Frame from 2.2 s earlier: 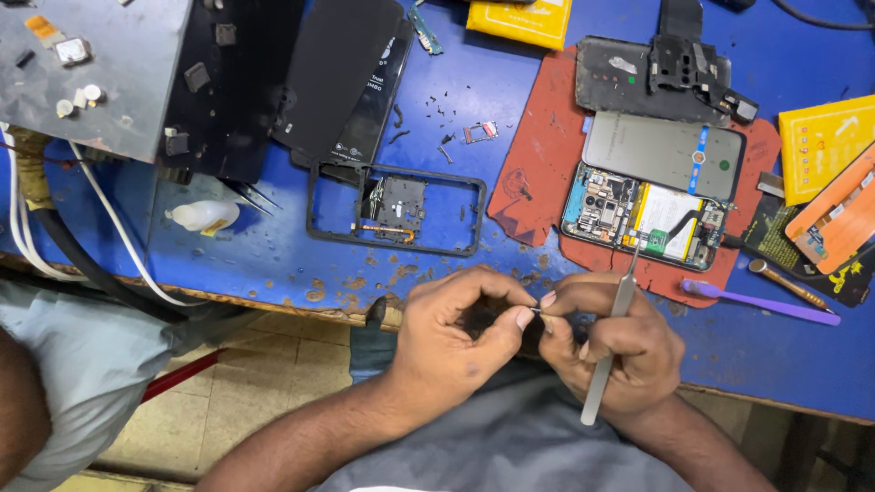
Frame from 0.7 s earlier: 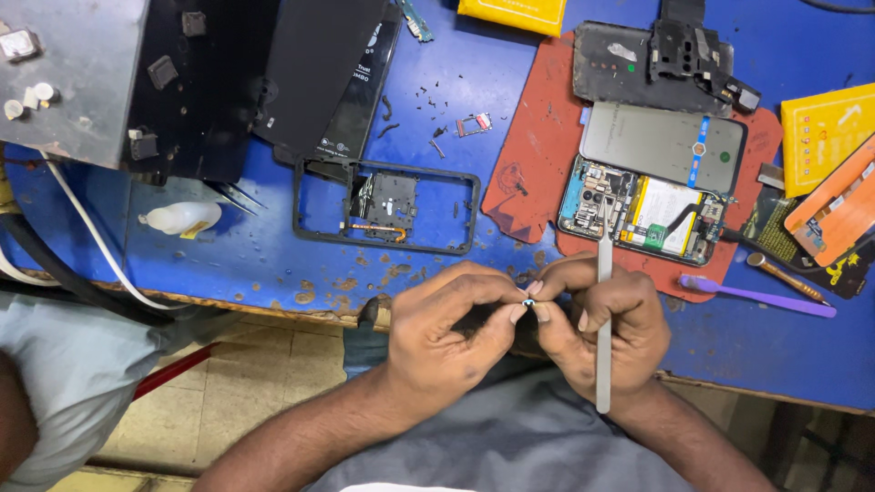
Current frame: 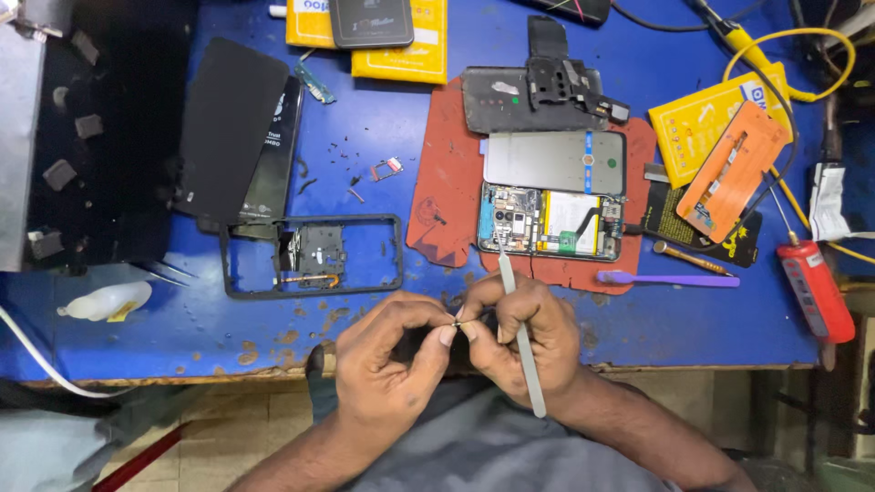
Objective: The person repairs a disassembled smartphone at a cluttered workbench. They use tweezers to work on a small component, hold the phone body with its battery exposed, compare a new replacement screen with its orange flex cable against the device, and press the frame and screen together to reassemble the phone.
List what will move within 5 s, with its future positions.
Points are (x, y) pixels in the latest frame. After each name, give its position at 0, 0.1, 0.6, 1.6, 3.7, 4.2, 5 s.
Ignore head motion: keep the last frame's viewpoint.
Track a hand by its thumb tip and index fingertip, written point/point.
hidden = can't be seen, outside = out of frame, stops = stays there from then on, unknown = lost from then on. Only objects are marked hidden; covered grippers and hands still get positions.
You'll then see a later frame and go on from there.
metal tweezers: (521, 332) (522, 332) (538, 329) (589, 309) (650, 303) (683, 325) (683, 325)
tiny phone component: (455, 323) (456, 323) (470, 321) (526, 308) hidden hidden hidden
backless phone with purple Meetoo screen film: (370, 18) (370, 18) (370, 18) (370, 18) outside outside (452, 205)
left hand: (445, 328)/(440, 322) (447, 329)/(442, 323) (454, 327)/(447, 320) (402, 118)/(401, 114) outside outside (498, 254)/(472, 160)
right hand: (469, 324)/(507, 323) (471, 325)/(509, 325) (485, 320)/(525, 320) (538, 299)/(572, 305) (681, 325)/(690, 298) (672, 283)/(685, 270) (515, 276)/(517, 245)

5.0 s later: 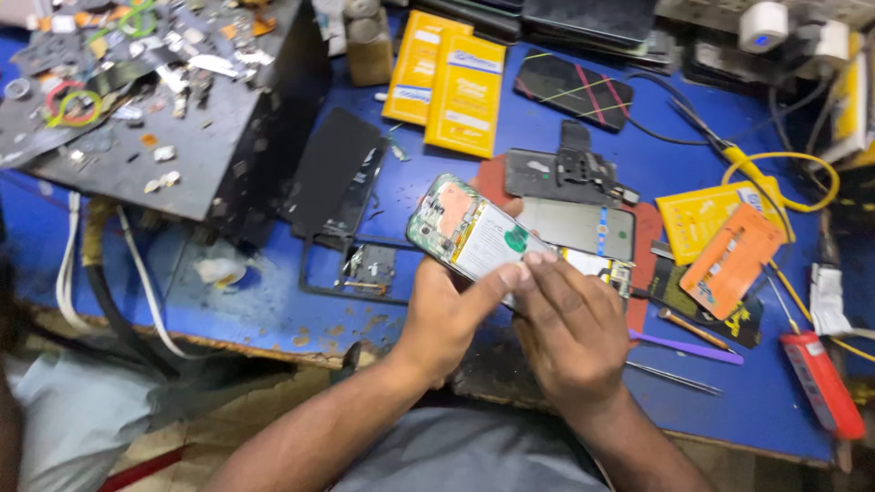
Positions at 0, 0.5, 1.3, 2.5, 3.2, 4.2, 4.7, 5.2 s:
backless phone with purple Meetoo screen film: (481, 239) (469, 257) (439, 273) (458, 246) (519, 224) (482, 242) stops
orange replacement screen with flex cable: (731, 261) (731, 261) (731, 261) (713, 222) (744, 185) (703, 174) (700, 176) (694, 176)
left hand: (511, 271)/(500, 203) (480, 268)/(480, 204) (464, 280)/(451, 213) (492, 252)/(494, 203) (533, 231)/(560, 175) (516, 245)/(530, 194) stops
right hand: (525, 301)/(527, 269) (528, 328)/(534, 313) (546, 338)/(545, 323) (688, 270)/(756, 209) (724, 221)/(748, 182) (654, 212)/(686, 170) stops

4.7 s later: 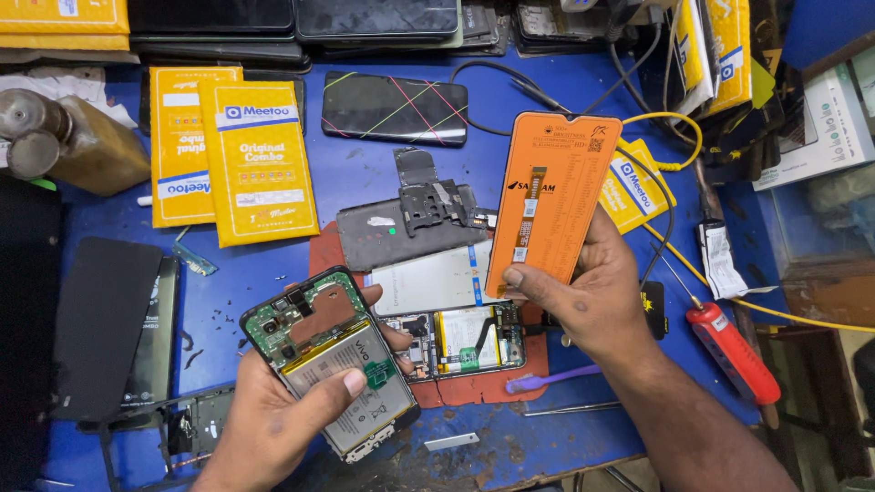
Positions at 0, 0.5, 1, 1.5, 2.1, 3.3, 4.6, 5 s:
backless phone with purple Meetoo screen film: (330, 362) (327, 364) (325, 364) (323, 363) (323, 359) (320, 362) (323, 360) (288, 347)
orange replacement screen with flex cable: (552, 208) (547, 206) (542, 200) (540, 192) (539, 192) (542, 191) (543, 189) (602, 179)
left hand: (356, 379)/(364, 291) (354, 379)/(361, 292) (356, 380)/(361, 291) (354, 380)/(360, 293) (352, 379)/(360, 292) (348, 382)/(357, 294) (351, 378)/(357, 289) (319, 366)/(311, 269)
right hand: (514, 269)/(532, 205) (513, 269)/(535, 206) (515, 275)/(539, 197) (514, 284)/(543, 192) (513, 282)/(541, 191) (516, 284)/(541, 195) (524, 271)/(548, 195) (606, 195)/(618, 152)

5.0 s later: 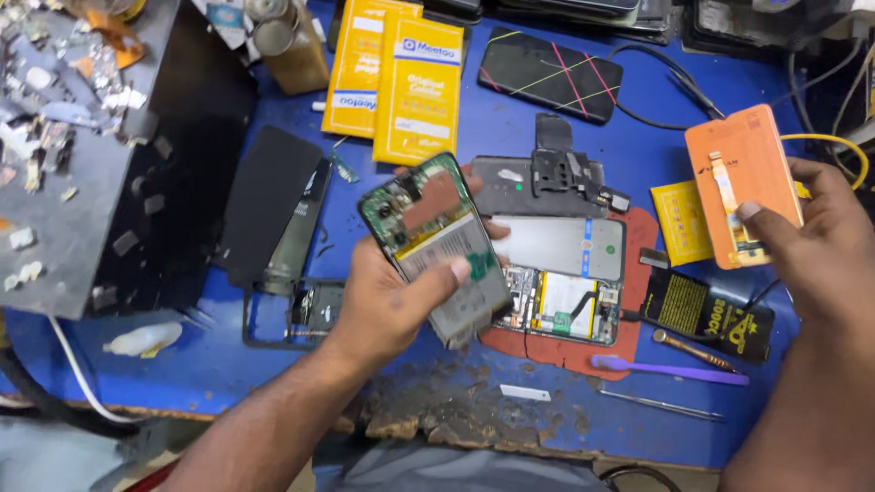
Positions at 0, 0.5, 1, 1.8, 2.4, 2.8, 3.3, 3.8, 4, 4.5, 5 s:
backless phone with purple Meetoo screen film: (435, 249) (539, 341) (377, 404) (357, 394) (348, 389) (345, 376) (346, 363) (343, 389) (343, 378) (350, 356) (336, 384)
orange replacement screen with flex cable: (744, 187) (725, 191) stops
left hand: (460, 271)/(469, 188) (527, 374)/(533, 311) (405, 437)/(414, 386) (375, 413)/(392, 339) (355, 409)/(382, 330) (351, 393)/(375, 320) (346, 382)/(382, 310) (346, 405)/(375, 336) (346, 396)/(374, 327) (350, 379)/(390, 312) (342, 404)/(369, 328)

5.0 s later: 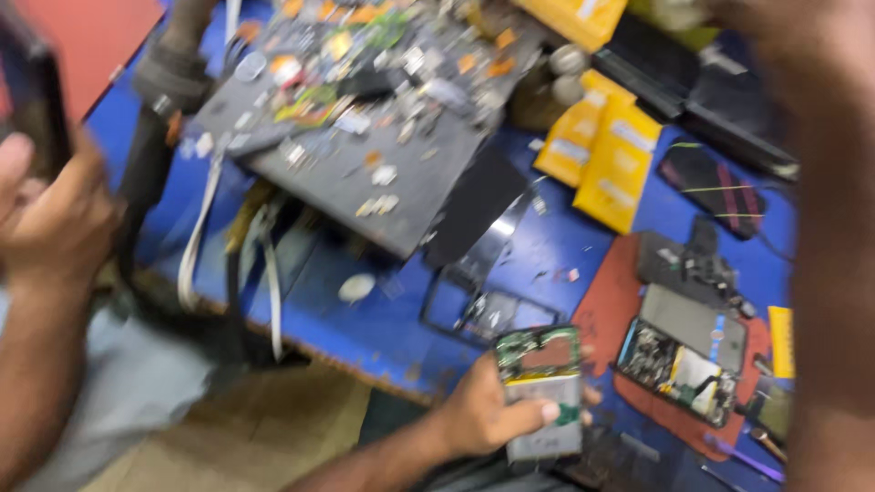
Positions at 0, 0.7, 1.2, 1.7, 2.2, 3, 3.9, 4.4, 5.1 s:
backless phone with purple Meetoo screen film: (540, 394) (386, 475) (315, 463) (315, 475) (399, 439) (761, 285) (725, 295) (691, 284) (688, 269)
white tissue: hidden (438, 340) (412, 372) (414, 342) (399, 321) stops
left hand: (548, 413)/(582, 354) outside/(421, 417) (324, 477)/(340, 396) (326, 487)/(342, 400) (413, 457)/(421, 365) (738, 284)/(736, 277) (689, 285)/(690, 306) (689, 322)/(690, 305) (685, 306)/(685, 288)

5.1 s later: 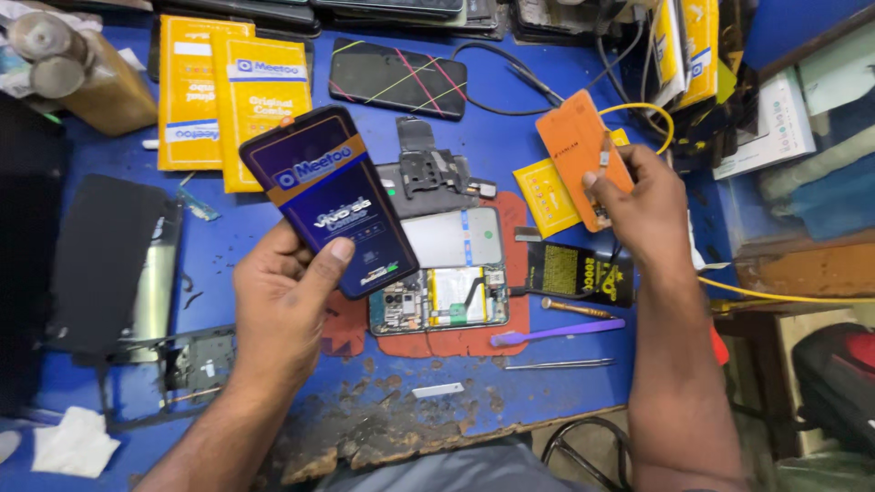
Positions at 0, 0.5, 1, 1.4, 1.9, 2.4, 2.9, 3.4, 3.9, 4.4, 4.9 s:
left hand: (345, 245)/(348, 220) (340, 246)/(341, 224) (335, 251)/(334, 235) (340, 251)/(341, 232) (341, 249)/(343, 227) (340, 249)/(343, 233) (339, 251)/(340, 235) (340, 251)/(340, 232) (343, 248)/(347, 236) stops
right hand: (588, 177)/(606, 155) (568, 204)/(598, 139) (554, 214)/(604, 147) (556, 211)/(605, 146) (558, 209)/(602, 148) (560, 205)/(595, 143) (637, 167)/(602, 135) (644, 164)/(604, 134) (641, 166)/(602, 135) (639, 167)/(600, 137) (654, 167)/(604, 136)

